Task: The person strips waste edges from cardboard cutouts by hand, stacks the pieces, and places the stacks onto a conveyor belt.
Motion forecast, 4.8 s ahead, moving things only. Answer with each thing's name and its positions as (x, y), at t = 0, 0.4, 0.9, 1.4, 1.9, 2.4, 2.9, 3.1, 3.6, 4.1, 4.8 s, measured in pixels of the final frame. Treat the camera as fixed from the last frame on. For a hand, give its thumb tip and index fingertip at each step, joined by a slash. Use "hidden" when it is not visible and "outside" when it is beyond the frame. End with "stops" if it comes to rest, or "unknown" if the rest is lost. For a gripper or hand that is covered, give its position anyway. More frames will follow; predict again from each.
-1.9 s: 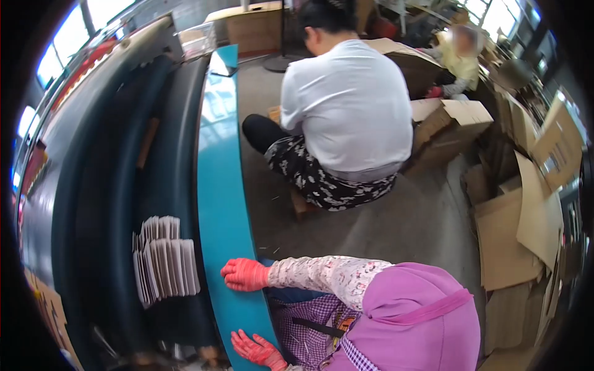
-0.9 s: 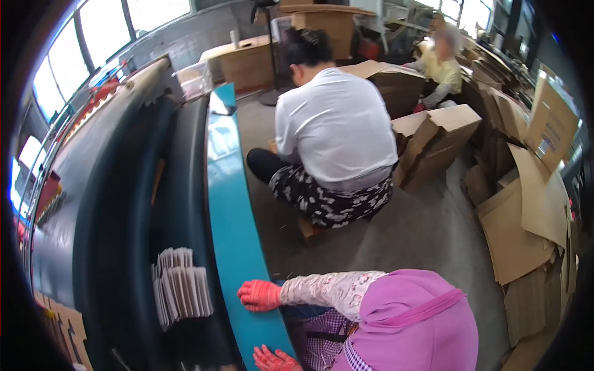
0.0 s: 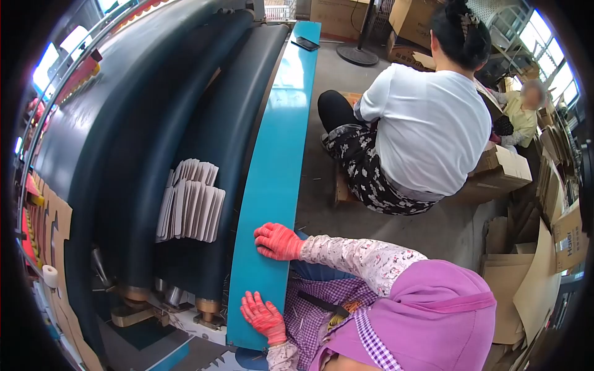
white and brown die-cut cardboard blank: (61, 274) (61, 274) (61, 274) (61, 274) (61, 274) (61, 274) (61, 274) (61, 274) outside (257, 306) (257, 310)
left hand: (267, 303)/(255, 293) (267, 302)/(255, 294) (269, 303)/(256, 295) (273, 305)/(261, 295) (271, 303)/(259, 294) (272, 302)/(261, 293) (267, 303)/(255, 295) (223, 325)/(203, 317) outside/(118, 370) (293, 313)/(266, 311) (291, 310)/(264, 310)
right hand: (261, 250)/(259, 244) (262, 251)/(259, 245) (273, 262)/(265, 256) (271, 263)/(264, 255) (270, 264)/(264, 256) (273, 262)/(269, 258) (271, 264)/(265, 258) (270, 264)/(265, 259) (262, 271)/(250, 256) (279, 290)/(262, 277) (285, 290)/(262, 277)

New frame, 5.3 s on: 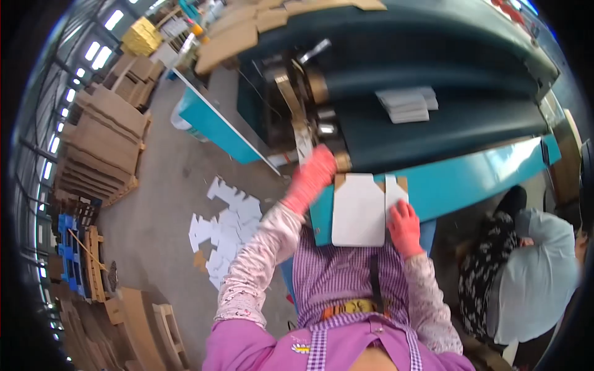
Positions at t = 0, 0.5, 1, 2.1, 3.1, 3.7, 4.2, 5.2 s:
white and brown die-cut cardboard blank: (252, 30) (340, 150) (377, 211) (370, 210) hidden hidden hidden hidden
white and brown die-cut cardboard blank: hidden hidden hidden hidden (381, 211) (373, 209) (369, 211) hidden
white and brown die-cut cardboard blank: hidden hidden hidden hidden hidden hidden (223, 44) (372, 210)
left hand: (331, 177)/(330, 158) (303, 186)/(301, 170) (350, 238)/(362, 221) (378, 225)/(388, 209) (356, 233)/(365, 215) (367, 221)/(375, 203) (345, 212)/(340, 190) (354, 245)/(366, 223)
right hand: (390, 225)/(391, 207) (388, 232)/(388, 222) (407, 220)/(413, 214) (393, 222)/(398, 205) (413, 241)/(419, 231) (392, 222)/(403, 203) (390, 219)/(398, 203) (404, 222)/(412, 213)

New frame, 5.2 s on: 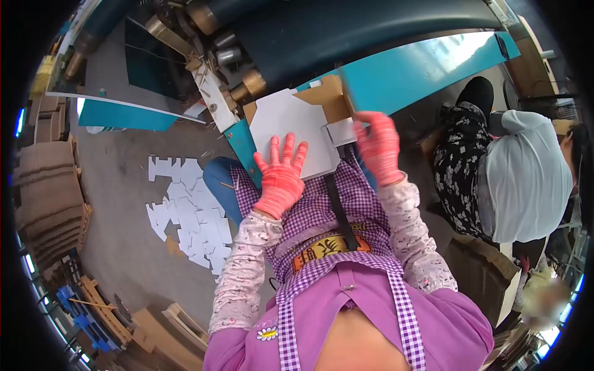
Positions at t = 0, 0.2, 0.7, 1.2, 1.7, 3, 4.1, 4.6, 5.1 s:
white and brown die-cut cardboard blank: (302, 128) (299, 126) (299, 122) (298, 123) (289, 128) hidden hidden hidden hidden
white and brown die-cut cardboard blank: hidden hidden hidden hidden (83, 25) (298, 135) hidden hidden hidden
white and brown die-cut cardboard blank: hidden hidden hidden hidden hidden hidden (299, 126) (281, 133) hidden
left hand: (299, 174)/(304, 144) (300, 172)/(300, 143) (311, 176)/(306, 140) (310, 172)/(302, 141) (72, 45)/(81, 37) (95, 45)/(104, 32) (288, 168)/(284, 137) (114, 65)/(130, 51) (275, 160)/(262, 134)
right hand: (350, 130)/(357, 117) (325, 139)/(331, 120) (325, 138)/(331, 117) (328, 136)/(331, 120) (325, 135)/(327, 121) (325, 138)/(328, 125) (327, 141)/(332, 118) (326, 138)/(325, 121) (334, 163)/(332, 149)

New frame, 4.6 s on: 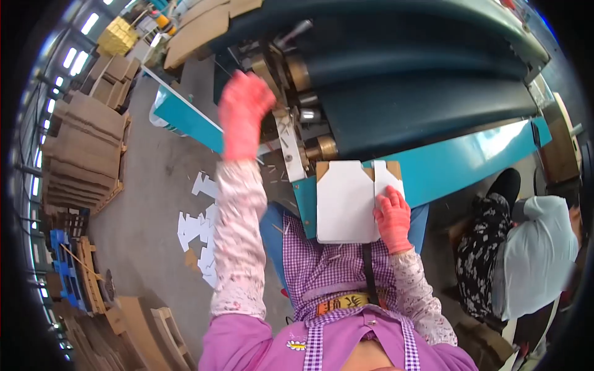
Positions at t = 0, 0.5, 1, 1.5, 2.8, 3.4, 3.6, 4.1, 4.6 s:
white and brown die-cut cardboard blank: (209, 26) (366, 197) (361, 200) (356, 200) hidden hidden hidden hidden hidden
white and brown die-cut cardboard blank: hidden hidden hidden (193, 34) (359, 195) (358, 197) (359, 197) (356, 200) hidden
white and brown die-cut cardboard blank: hidden hidden hidden hidden hidden hidden (195, 36) (279, 67) (358, 197)
left hand: (231, 87)/(246, 82) (335, 219)/(333, 196) (350, 235)/(350, 210) (198, 42)/(218, 36) (341, 215)/(317, 178) (340, 208)/(328, 180) (336, 205)/(325, 174) (225, 105)/(230, 93) (337, 229)/(352, 205)
right hand: (377, 211)/(380, 198) (379, 233)/(381, 222) (373, 207)/(379, 192) (374, 205)/(377, 190) (374, 208)/(387, 185) (376, 205)/(384, 186) (376, 204)/(379, 188) (373, 213)/(373, 200) (376, 213)/(389, 192)

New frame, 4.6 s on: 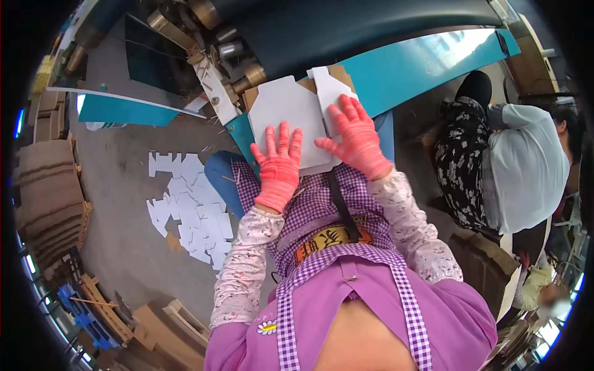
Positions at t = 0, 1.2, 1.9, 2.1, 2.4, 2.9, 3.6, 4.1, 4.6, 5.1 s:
white and brown die-cut cardboard blank: hidden hidden (84, 22) (84, 22) (84, 22) (84, 22) (312, 117) (300, 113) (288, 121) (288, 131)
left hand: (289, 162)/(297, 131) (300, 165)/(294, 133) (313, 168)/(294, 131) (316, 168)/(295, 132) (279, 141)/(247, 119) (154, 69)/(159, 62) (307, 167)/(302, 132) (322, 169)/(300, 129) (291, 134)/(271, 97) (150, 105)/(137, 85)
right hand: (327, 133)/(336, 104) (373, 123)/(387, 110) (327, 134)/(336, 107) (326, 133)/(337, 108) (334, 121)/(349, 97) (331, 117)/(333, 103) (387, 114)/(396, 104) (334, 130)/(341, 105) (336, 128)/(334, 112) (334, 139)/(332, 121)

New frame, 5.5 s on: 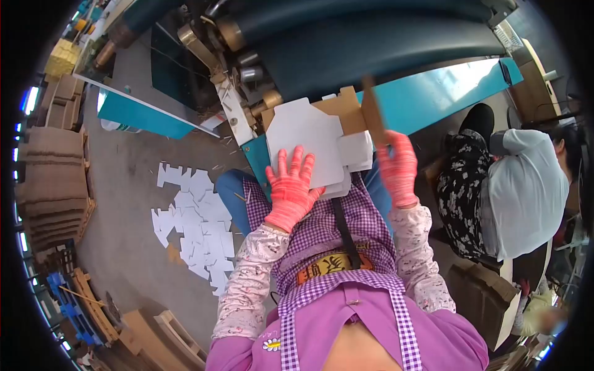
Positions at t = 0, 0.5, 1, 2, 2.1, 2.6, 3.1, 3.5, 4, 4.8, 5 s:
white and brown die-cut cardboard blank: hidden hidden hidden (323, 141) (327, 141) (316, 135) (287, 145) hidden hidden hidden hidden
white and brown die-cut cardboard blank: hidden hidden hidden hidden hidden hidden outside (311, 129) (316, 136) (317, 136) (309, 141)
left hand: (320, 187)/(310, 153) (326, 154)/(333, 134) (316, 138)/(321, 118) (305, 176)/(303, 149) (309, 165)/(307, 145) (323, 149)/(334, 130) (135, 15)/(142, 16) (290, 173)/(287, 139) (322, 183)/(312, 148) (335, 151)/(340, 129) (299, 104)/(304, 90)
right hand: (375, 147)/(384, 135) (341, 152)/(353, 130) (342, 147)/(342, 134) (393, 134)/(405, 116) (396, 133)/(407, 113) (351, 145)/(355, 124) (345, 142)/(345, 136) (354, 172)/(358, 155) (343, 148)/(353, 125) (347, 148)/(352, 128) (345, 146)/(346, 130)

